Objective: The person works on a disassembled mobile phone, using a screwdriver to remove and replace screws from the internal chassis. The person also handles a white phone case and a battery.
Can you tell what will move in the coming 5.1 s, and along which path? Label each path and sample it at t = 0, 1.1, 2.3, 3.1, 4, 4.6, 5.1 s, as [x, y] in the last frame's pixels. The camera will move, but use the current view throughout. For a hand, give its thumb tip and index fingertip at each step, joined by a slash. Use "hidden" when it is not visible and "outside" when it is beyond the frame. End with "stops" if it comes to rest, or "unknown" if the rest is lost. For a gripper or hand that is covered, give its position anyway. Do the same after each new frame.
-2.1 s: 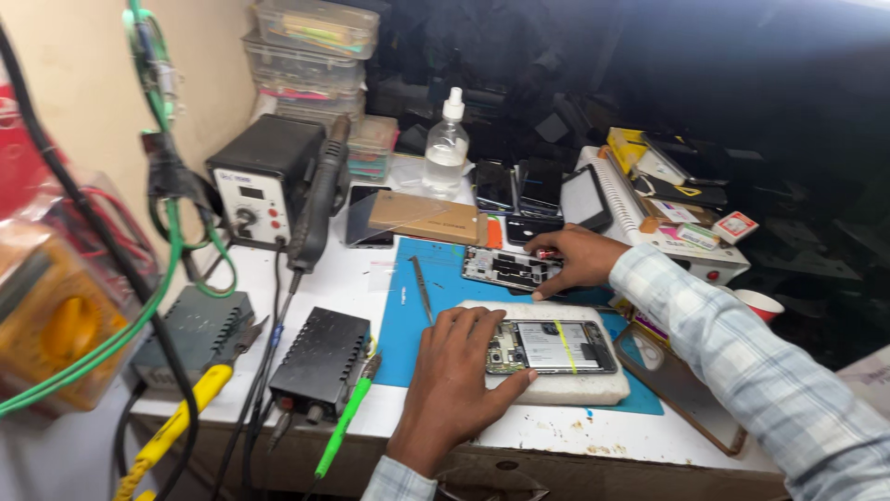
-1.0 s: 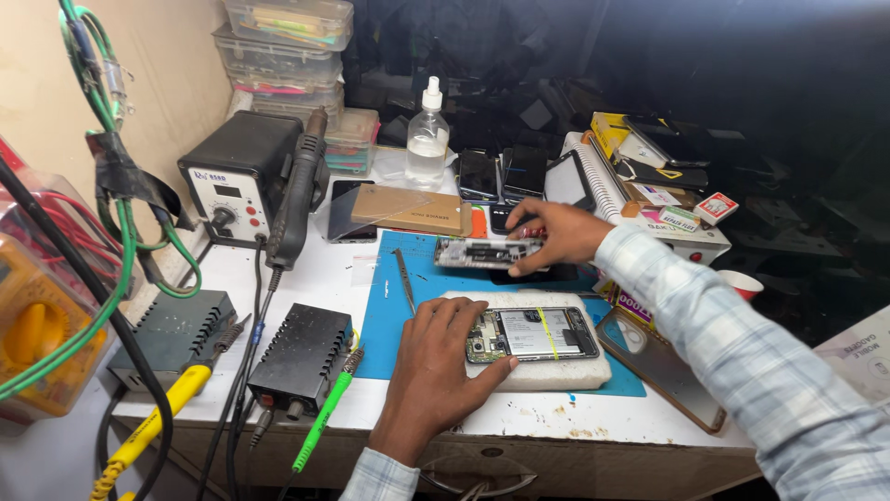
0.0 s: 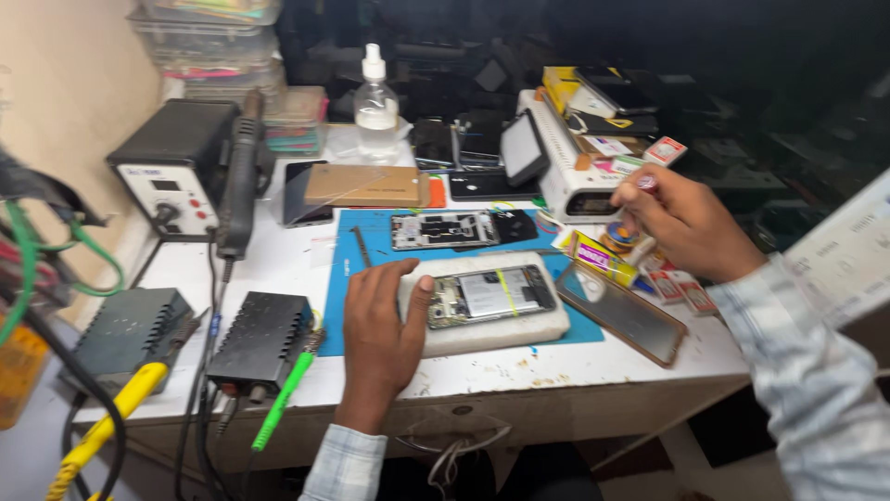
opened phone with yellow band: [487, 295] [492, 300] [511, 148] [465, 284] [471, 281] [462, 293] [468, 303]
white foam block: [487, 312] [484, 310] [493, 171] [457, 300] [468, 297] [462, 309] [462, 309]
red precision screwdriver: [641, 192] hidden hidden hidden hidden outside outside
left hand: [437, 285]/[414, 265] [486, 361]/[441, 282] [505, 232]/[495, 115] [468, 348]/[465, 249] [476, 343]/[459, 236] [460, 314]/[406, 253] [468, 323]/[415, 265]
right hand: [619, 200]/[613, 214] [556, 460]/[534, 486] [590, 454]/[573, 483] [621, 463]/[603, 491] [567, 481]/outside [538, 477]/outside outside

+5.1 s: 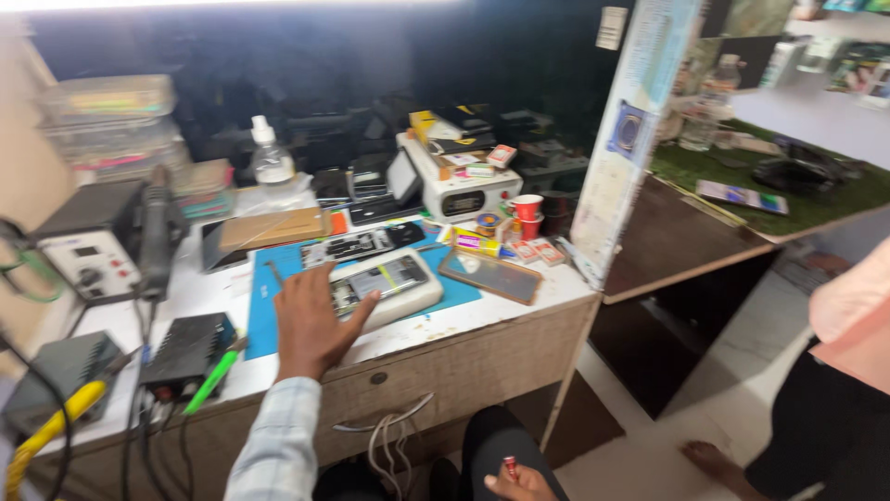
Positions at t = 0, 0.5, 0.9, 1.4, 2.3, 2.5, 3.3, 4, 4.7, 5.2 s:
red precision screwdriver: [510, 469] [514, 473] [519, 468] [523, 472] [520, 468] [518, 471] [446, 302] [395, 183] [401, 122] [373, 168]
black case with white face: [403, 178] [403, 178] [403, 178] [403, 178] [403, 178] [403, 178] [403, 178] [399, 171] [400, 109] [376, 158]
right hand: [479, 480]/[507, 477] [514, 440]/[507, 484] [496, 469]/[523, 482] [526, 444]/[534, 491] [527, 440]/[531, 486] [496, 470]/[524, 481] [460, 401]/[470, 424] [415, 188]/[397, 170] [411, 118]/[409, 112] [381, 162]/[376, 162]

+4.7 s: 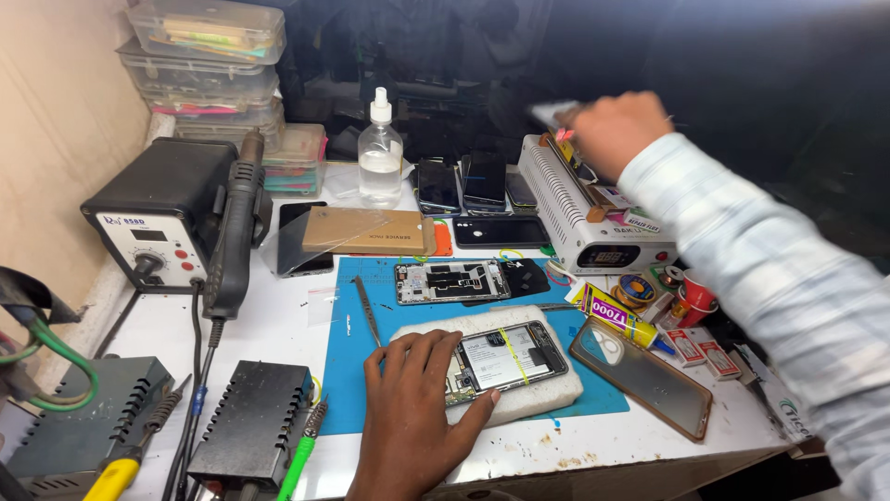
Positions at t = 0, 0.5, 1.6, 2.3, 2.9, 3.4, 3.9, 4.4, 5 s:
opened phone with yellow band: [501, 360] [494, 364] [502, 373] [499, 375] [504, 378] [512, 379] [508, 376] [503, 373] [502, 369]
white foam block: [495, 376] [495, 376] [501, 395] [517, 412] [546, 430] stops
red precision screwdriver: [563, 136] [501, 183] [568, 304] [593, 305] [626, 331] [551, 365] [540, 369] [537, 372] [545, 369]
black case with white face: [559, 114] [505, 167] [519, 186] stops
left hand: [492, 397]/[450, 338] [485, 402]/[445, 345] [491, 419]/[451, 356] [440, 409]/[432, 338] [462, 403]/[431, 337] [465, 405]/[444, 344] [464, 401]/[443, 344] [470, 422]/[449, 341] [478, 406]/[439, 338]
right hand: [580, 136]/[576, 125] [514, 178]/[507, 175] [579, 301]/[559, 307] [587, 305]/[592, 331] [631, 315]/[602, 306] [539, 365]/[517, 354] [529, 375]/[507, 359] [525, 378]/[506, 362] [530, 372]/[510, 356]

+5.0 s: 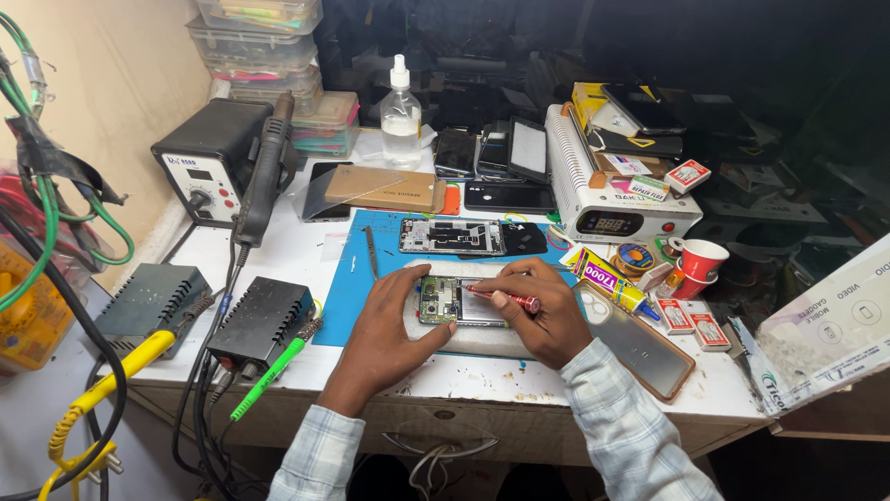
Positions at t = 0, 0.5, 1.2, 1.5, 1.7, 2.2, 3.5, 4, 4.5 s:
red precision screwdriver: [509, 299] [581, 272] [545, 277] [575, 263] [582, 261] [587, 261] [585, 267] [573, 276] [479, 317]
left hand: [450, 330]/[424, 271] [451, 328]/[427, 273] [450, 333]/[431, 269] [449, 333]/[430, 266] [448, 332]/[429, 267] [447, 330]/[426, 265] [430, 304]/[423, 284] [431, 301]/[425, 271] [436, 301]/[423, 267]
right hand: [494, 299]/[480, 287] [558, 249]/[553, 234] [518, 272]/[539, 272] [557, 250]/[566, 255] [560, 249]/[571, 251] [564, 248]/[575, 251] [556, 255]/[572, 259] [540, 268]/[565, 269] [457, 325]/[445, 294]

